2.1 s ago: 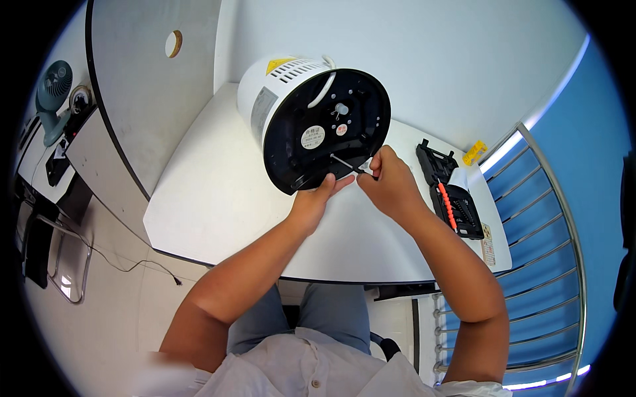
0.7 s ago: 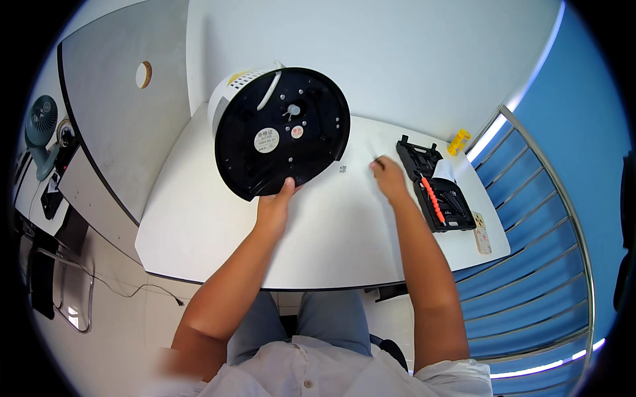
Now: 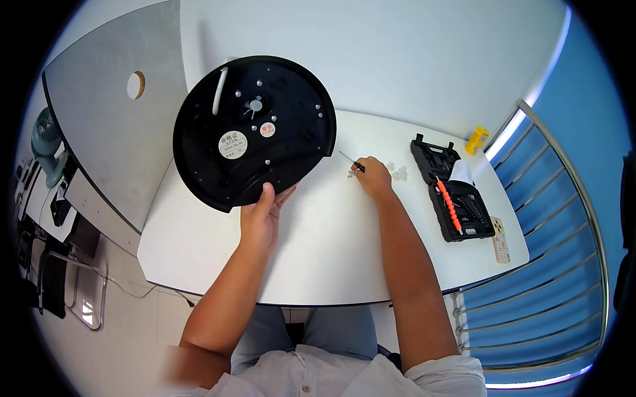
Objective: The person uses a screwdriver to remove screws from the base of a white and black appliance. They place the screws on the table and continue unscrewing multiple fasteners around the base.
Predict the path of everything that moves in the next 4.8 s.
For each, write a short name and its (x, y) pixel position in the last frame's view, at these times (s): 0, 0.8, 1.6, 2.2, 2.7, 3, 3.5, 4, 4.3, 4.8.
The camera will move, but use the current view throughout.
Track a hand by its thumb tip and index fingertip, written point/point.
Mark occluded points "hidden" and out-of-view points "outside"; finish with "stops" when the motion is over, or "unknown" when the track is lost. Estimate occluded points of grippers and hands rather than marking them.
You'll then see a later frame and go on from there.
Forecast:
white and black appliance: (254, 133) (232, 136) (264, 128) (276, 120) (279, 117) (277, 116) (285, 116) (284, 118) (281, 124) (279, 126)
black-handled screwdriver: (357, 165) (370, 157) (299, 190) (242, 184) (240, 185) (229, 177) (234, 175) (242, 177) (283, 189) (255, 194)
left hand: (266, 181)/(272, 162) (257, 176)/(265, 156) (283, 185)/(289, 169) (305, 190)/(303, 173) (307, 191)/(305, 175) (306, 192)/(306, 178) (312, 194)/(314, 188) (311, 191)/(312, 181) (305, 190)/(309, 181) (304, 193)/(311, 182)
right hand: (358, 172)/(354, 169) (362, 163)/(364, 163) (292, 184)/(284, 181) (239, 170)/(231, 166) (236, 169)/(229, 166) (235, 164)/(230, 162) (241, 167)/(238, 166) (246, 178)/(247, 166) (285, 210)/(282, 191) (277, 215)/(270, 192)

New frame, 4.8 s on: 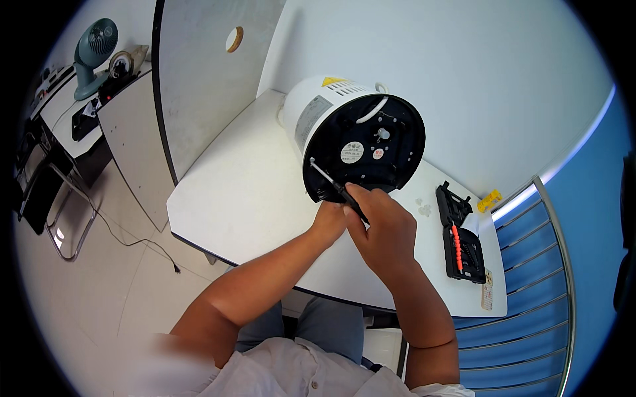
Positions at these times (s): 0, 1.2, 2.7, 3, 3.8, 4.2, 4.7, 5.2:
white and black appliance: (354, 137) (350, 139) (347, 141) (342, 140) (309, 150) (306, 158) (320, 160) (301, 162)
black-handled screwdriver: (339, 189) (327, 196) (422, 185) (403, 175) (389, 139) (368, 139) (356, 203) (342, 217)
left hand: (356, 201)/(364, 193) (363, 207)/(368, 207) (357, 189)/(359, 178) (349, 186)/(351, 175) (254, 162)/(255, 124) (308, 144)/(325, 106) (313, 159)/(333, 122) (332, 92)/(326, 86)
right hand: (352, 212)/(353, 192) (336, 212)/(345, 206) (407, 200)/(410, 189) (391, 167)/(388, 170) (370, 132)/(373, 128) (355, 131)/(360, 120) (352, 209)/(358, 199) (351, 225)/(353, 222)

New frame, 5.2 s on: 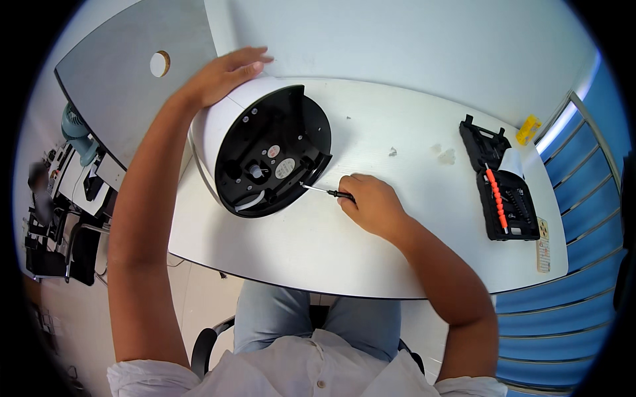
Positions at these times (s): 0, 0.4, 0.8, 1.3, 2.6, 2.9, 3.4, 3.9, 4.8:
white and black appliance: (261, 147) (251, 152) (257, 156) (264, 145) (250, 161) (255, 160) (253, 158) stops
black-handled screwdriver: (333, 193) (322, 208) (332, 200) (361, 158) (346, 173) (343, 173) (347, 164) (344, 164) (344, 157)
left hand: (257, 62)/(261, 58) (233, 74)/(240, 78) (212, 90)/(222, 90) (207, 66)/(213, 62) (241, 132)/(260, 82) (252, 127)/(280, 96) (276, 124)/(282, 108) (272, 127)/(289, 107) (283, 122)/(292, 106)
right hand: (346, 200)/(348, 194) (330, 217)/(337, 211) (341, 208)/(346, 204) (362, 168)/(369, 169) (350, 180)/(355, 179) (348, 182)/(352, 178) (351, 176)/(357, 172) (350, 176)/(355, 173) (357, 174)/(361, 176)

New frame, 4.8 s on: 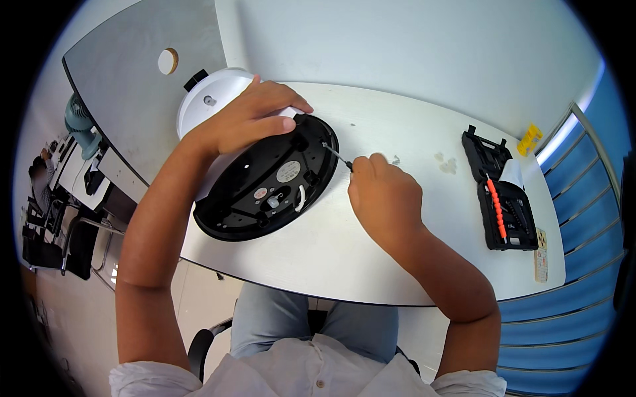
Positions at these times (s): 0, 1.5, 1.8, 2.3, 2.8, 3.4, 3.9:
white and black appliance: (256, 161) (263, 156) stops
black-handled screwdriver: (349, 164) (359, 157) (360, 155) (363, 149) (363, 153) (361, 150) (359, 157)
left hand: (291, 127)/(300, 111) (306, 116)/(307, 106) (310, 112)/(310, 107) (315, 111)/(315, 106) (314, 110)/(316, 107) (304, 110)/(309, 106) (315, 111)/(316, 108)
right hand: (361, 181)/(365, 184) (366, 165)/(375, 164) (363, 171)/(371, 173) (370, 157)/(378, 160) (372, 162)/(378, 162) (364, 155)/(372, 155) (361, 161)/(370, 172)

